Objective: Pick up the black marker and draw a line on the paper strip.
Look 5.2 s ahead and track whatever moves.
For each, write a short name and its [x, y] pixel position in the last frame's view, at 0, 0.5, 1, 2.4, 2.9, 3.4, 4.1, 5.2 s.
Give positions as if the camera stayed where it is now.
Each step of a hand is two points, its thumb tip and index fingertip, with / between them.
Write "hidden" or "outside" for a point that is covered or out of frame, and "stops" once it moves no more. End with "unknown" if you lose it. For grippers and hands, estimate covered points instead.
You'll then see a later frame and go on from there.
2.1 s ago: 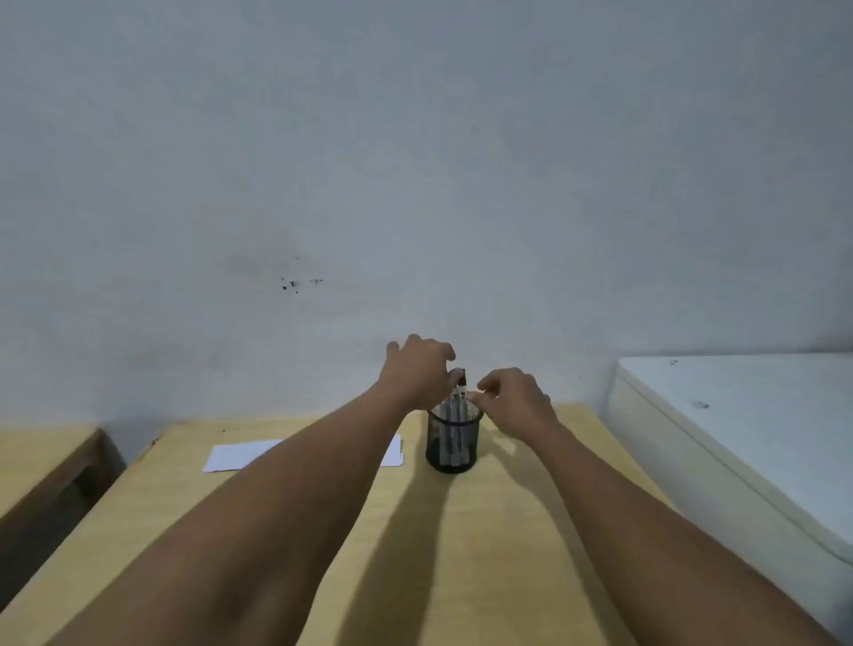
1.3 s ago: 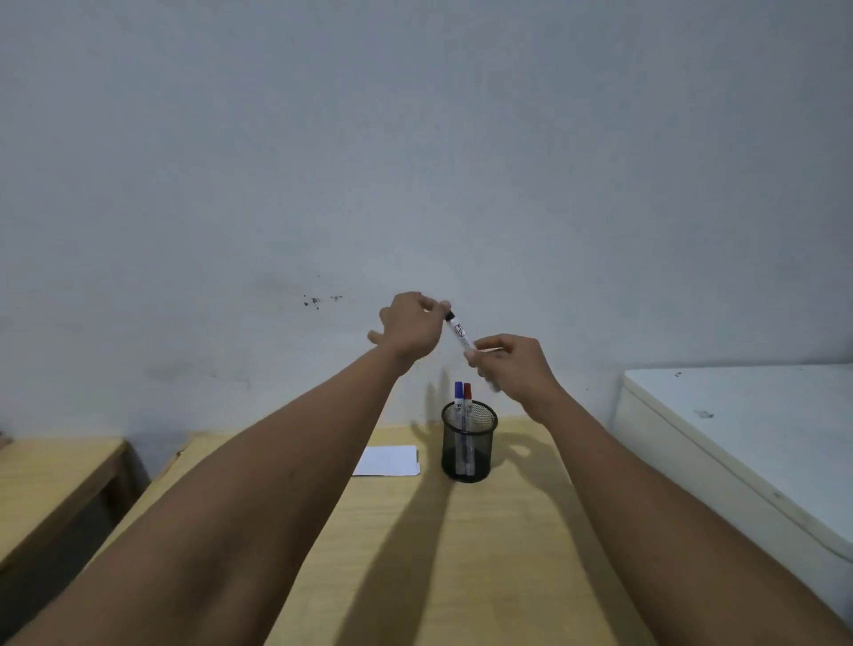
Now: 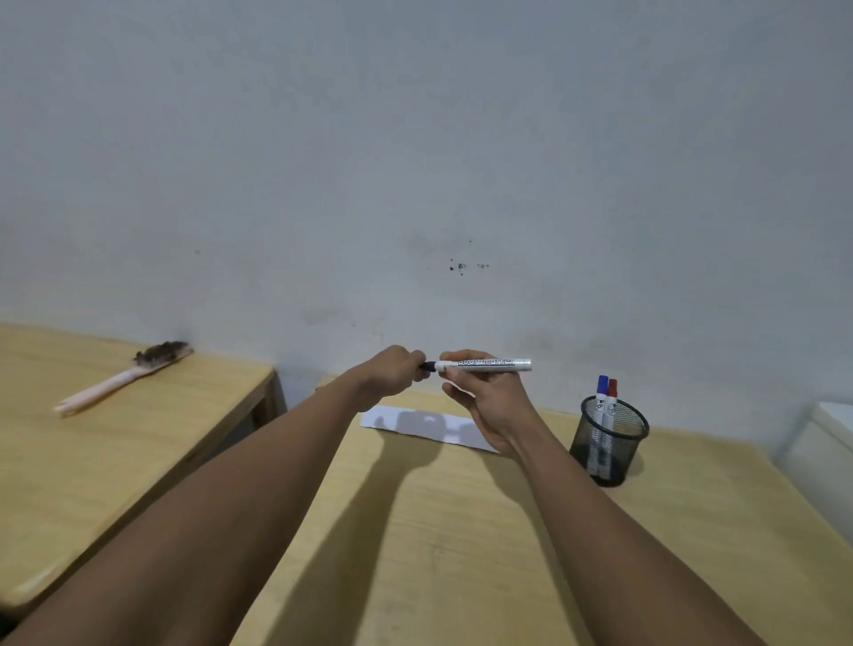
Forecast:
black marker: [480, 365] [444, 373] [451, 394] [417, 418] [412, 418] [423, 416] [465, 384] [722, 340]
black marker cap: [426, 366] [382, 380] hidden [361, 411] [361, 411] [361, 411] hidden hidden
left hand: [417, 357]/[424, 382] [377, 363]/[374, 387] [365, 403]/[349, 411] [376, 473]/[377, 452] [375, 473]/[376, 453] [376, 474]/[377, 453] [368, 397]/[371, 403] [645, 319]/[638, 317]
right hand: [446, 372]/[446, 361] [418, 371]/[416, 375] [427, 397]/[424, 398] [383, 422]/[387, 436] [378, 423]/[382, 438] [386, 415]/[389, 429] [429, 378]/[433, 383] [713, 303]/[691, 325]

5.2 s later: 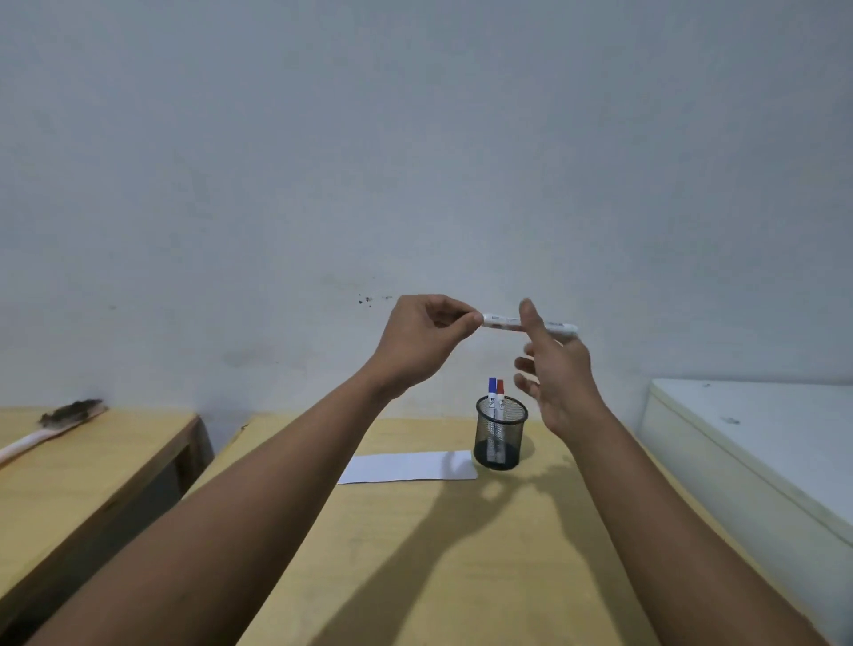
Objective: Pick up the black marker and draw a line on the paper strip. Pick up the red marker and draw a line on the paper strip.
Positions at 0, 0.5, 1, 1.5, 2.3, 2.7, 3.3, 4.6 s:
black marker: [522, 325] [525, 357] [514, 400] [505, 419] stops
red marker: [500, 421] [500, 421] [500, 421] [514, 369] [465, 310] [420, 341] [365, 409] [335, 431]
black marker cap: hidden [525, 321] [517, 374] [504, 385] stops
red marker cap: [500, 386] [500, 386] [502, 363] [505, 336] [406, 313] [351, 339] hidden [294, 439]
left hand: [478, 317]/[477, 317] [528, 308]/[513, 323] [509, 377]/[498, 386] [508, 321]/[506, 339] [391, 296]/[397, 323] [346, 320]/[354, 347] [300, 433]/[300, 437] [302, 471]/[296, 464]
right hand: [519, 302]/[522, 322] [518, 346]/[523, 334] [510, 389]/[513, 363] [515, 357]/[520, 347] [429, 311]/[427, 307] [391, 349]/[390, 338] [341, 421]/[340, 416] [305, 437]/[308, 453]

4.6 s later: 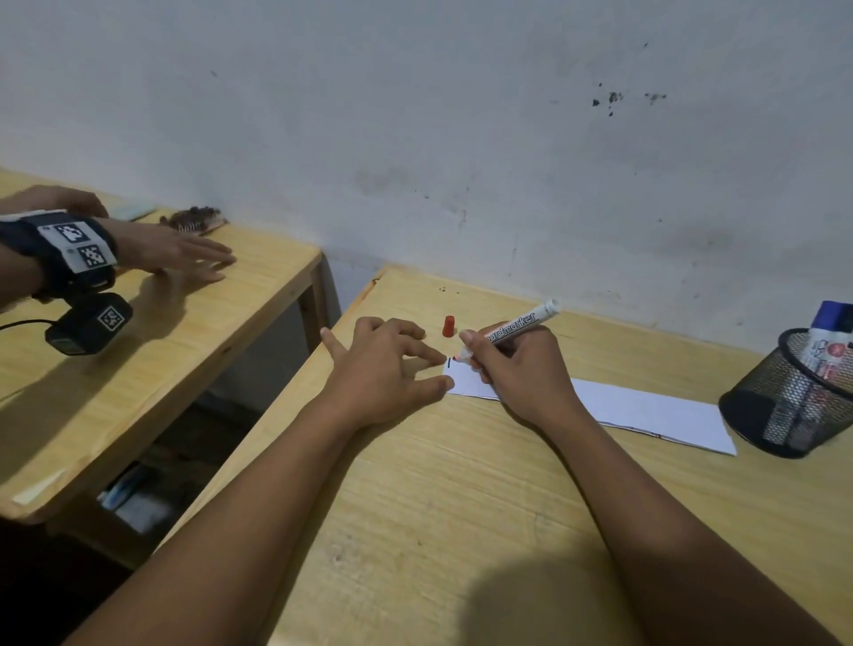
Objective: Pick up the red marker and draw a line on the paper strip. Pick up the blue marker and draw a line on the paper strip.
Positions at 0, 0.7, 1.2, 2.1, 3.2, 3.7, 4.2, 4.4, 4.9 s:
red marker: [509, 329] [508, 331] [599, 284] [848, 297] hidden outside outside outside outside
red marker cap: [448, 326] [448, 326] [474, 315] [535, 289] outside outside outside outside outside
left hand: [452, 372]/[441, 356] [452, 374]/[442, 358] [459, 312]/[449, 295] [532, 269]/[537, 273] unknown
right hand: [464, 328]/[464, 352] [463, 331]/[464, 354] [542, 271]/[533, 287] [739, 263]/[709, 288] unknown

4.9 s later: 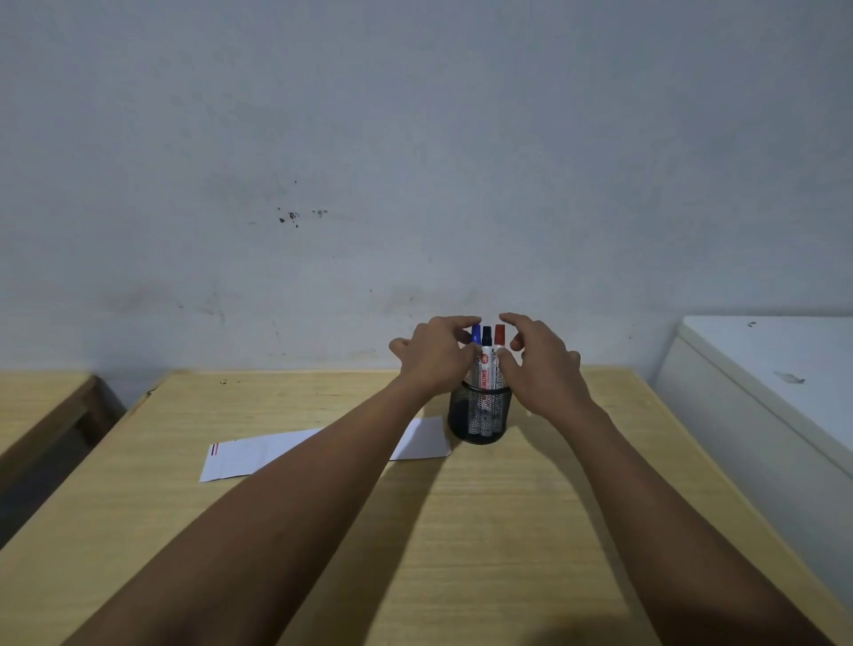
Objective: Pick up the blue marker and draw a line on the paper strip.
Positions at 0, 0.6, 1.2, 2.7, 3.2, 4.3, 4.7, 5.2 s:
blue marker: [476, 378] [439, 280] [338, 253] [264, 396] [264, 397] [272, 388] [285, 354] [323, 301]
blue marker cap: [476, 334] [382, 242] [248, 268] [195, 422] [195, 422] [195, 422] [195, 422] [219, 333]
left hand: [475, 334]/[475, 312] [402, 240]/[393, 245] [223, 236]/[272, 282] [212, 455]/[212, 440] [216, 456]/[210, 442] [215, 457]/[209, 443] [206, 411]/[203, 391] [217, 327]/[225, 324]
right hand: [501, 344]/[504, 311] [464, 273]/[467, 262] [282, 251]/[278, 258] [226, 410]/[235, 422] [224, 413]/[234, 422] [232, 400]/[243, 412] [246, 360]/[251, 374] [281, 295]/[276, 310]

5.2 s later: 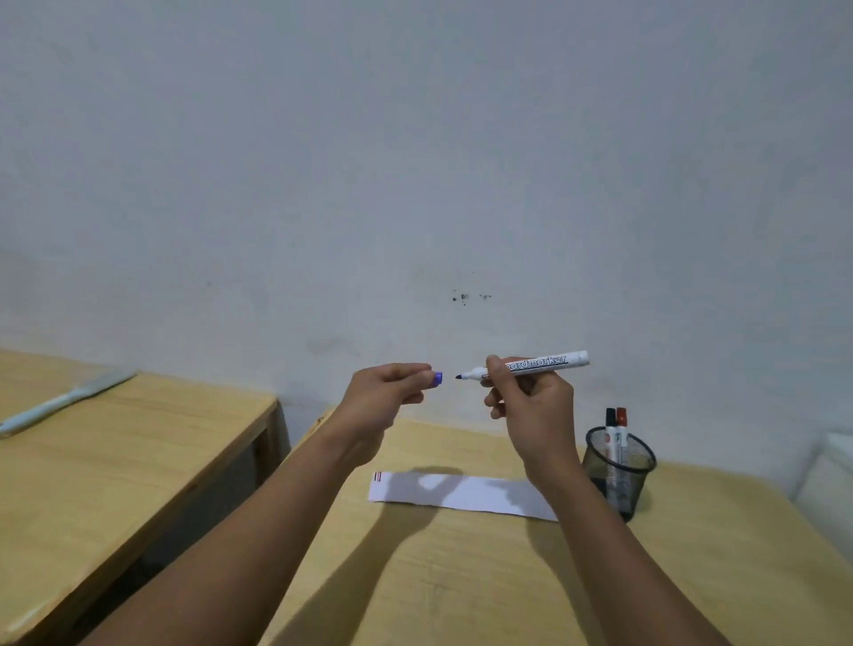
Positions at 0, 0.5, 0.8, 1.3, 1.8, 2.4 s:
blue marker: [525, 366] [665, 332] [708, 341] [669, 397] [659, 415] [632, 456]
blue marker cap: [436, 378] [571, 343] [608, 338] [675, 343] [667, 378] [637, 417]
left hand: [436, 374]/[434, 373] [566, 339]/[562, 337] [613, 336]/[601, 319] [696, 345]/[683, 343] [635, 478]/[604, 409] [625, 482]/[610, 422]
right hand: [493, 358]/[486, 368] [612, 318]/[600, 333] [655, 313]/[634, 329] [661, 391]/[667, 360] [661, 402]/[667, 365] [626, 430]/[634, 403]

